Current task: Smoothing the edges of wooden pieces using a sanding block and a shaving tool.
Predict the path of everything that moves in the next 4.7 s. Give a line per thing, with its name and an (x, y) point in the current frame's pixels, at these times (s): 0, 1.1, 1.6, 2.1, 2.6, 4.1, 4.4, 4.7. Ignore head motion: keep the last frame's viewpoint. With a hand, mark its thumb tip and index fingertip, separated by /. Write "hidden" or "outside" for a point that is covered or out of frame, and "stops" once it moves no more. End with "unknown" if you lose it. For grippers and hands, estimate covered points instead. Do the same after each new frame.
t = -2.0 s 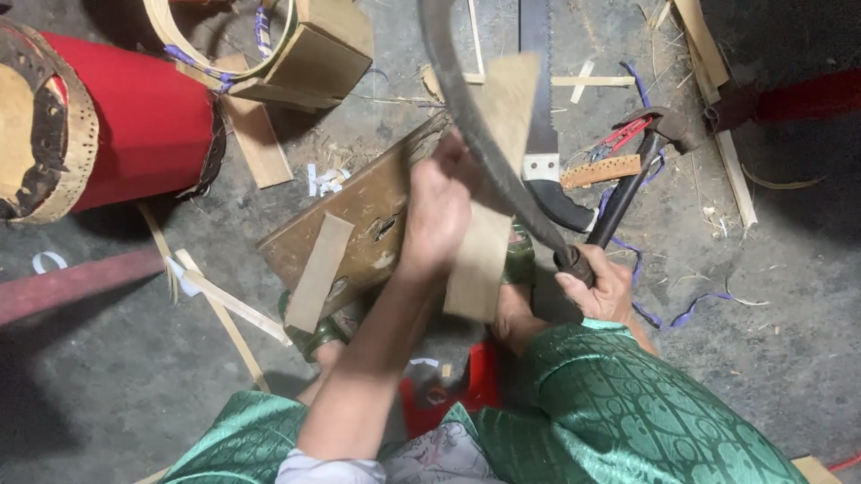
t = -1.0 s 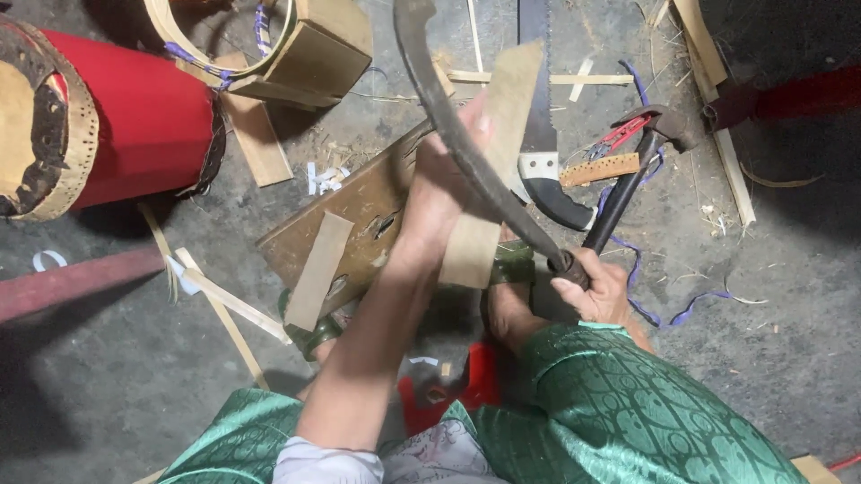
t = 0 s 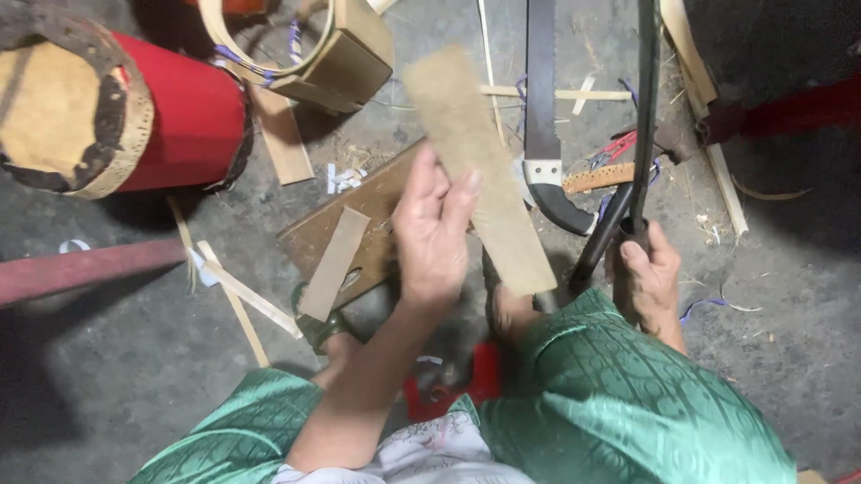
flat wooden slat: (480, 168) outside (293, 416) (434, 262) (459, 198) (468, 184) (468, 181) (461, 176)
long-handled curved billhook knife: (642, 168) outside outside outside (592, 199) (522, 224) (519, 223) (512, 219)
left hand: (472, 175)/(455, 127) outside (213, 424)/(226, 354) (440, 271)/(443, 244) (453, 235)/(458, 208) (462, 199)/(462, 200) (460, 196)/(462, 195) (449, 193)/(450, 191)
right hand: (625, 241)/(618, 238) outside outside (806, 375)/(843, 389) (589, 259)/(597, 251) (545, 283)/(553, 305) (540, 276)/(548, 297) (537, 274)/(543, 292)

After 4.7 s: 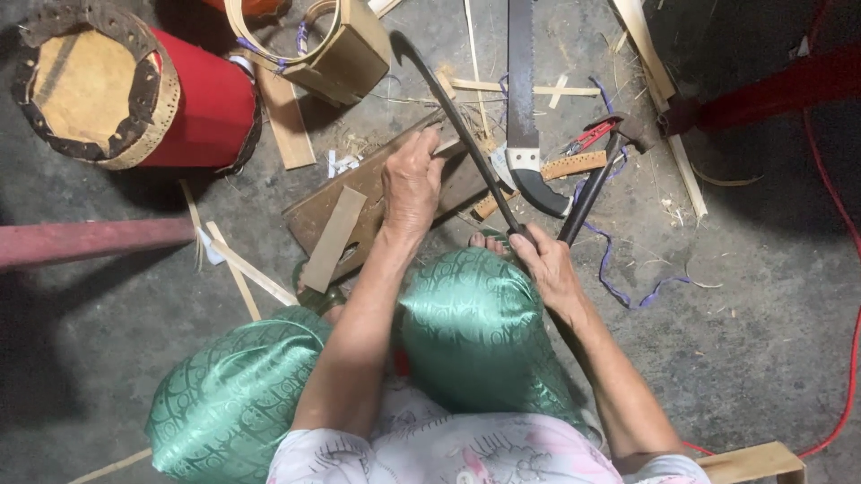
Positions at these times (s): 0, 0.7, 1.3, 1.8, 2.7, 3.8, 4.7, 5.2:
flat wooden slat: (449, 147) (455, 151) (454, 149) (449, 146) (451, 144) (441, 109) (462, 96) (463, 98)
long-handled curved billhook knife: (495, 191) (499, 185) (499, 186) (499, 186) (500, 186) (514, 159) (497, 159) (497, 167)
left hand: (439, 163)/(440, 159) (452, 163)/(450, 162) (450, 166)/(449, 162) (447, 158)/(445, 159) (451, 156)/(446, 154) (436, 113)/(433, 120) (459, 104)/(466, 78) (465, 103)/(463, 101)
right hand: (516, 239)/(522, 257) (519, 237)/(524, 255) (517, 234)/(523, 251) (518, 236)/(525, 252) (520, 237)/(524, 254) (527, 210)/(530, 227) (509, 205)/(505, 219) (508, 208)/(505, 224)

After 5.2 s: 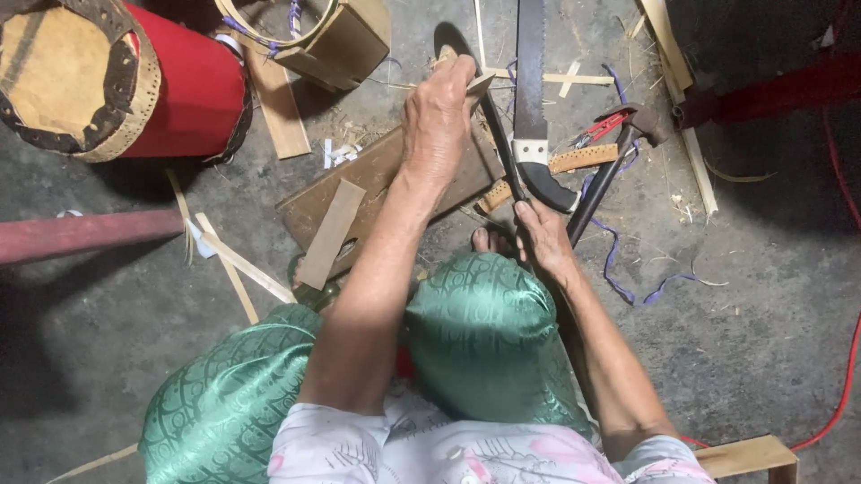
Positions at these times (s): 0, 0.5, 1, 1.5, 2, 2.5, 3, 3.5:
left hand: (478, 94)/(477, 93) (474, 94)/(475, 86) (475, 96)/(474, 86) (470, 92)/(472, 87) (474, 92)/(472, 85) (476, 88)/(468, 79) (477, 87)/(474, 61) (480, 92)/(484, 74)
right hand: (518, 205)/(515, 222) (515, 199)/(514, 218) (513, 203)/(500, 217) (512, 203)/(497, 217) (511, 206)/(509, 227) (512, 213)/(509, 230) (515, 213)/(510, 231) (524, 201)/(522, 220)

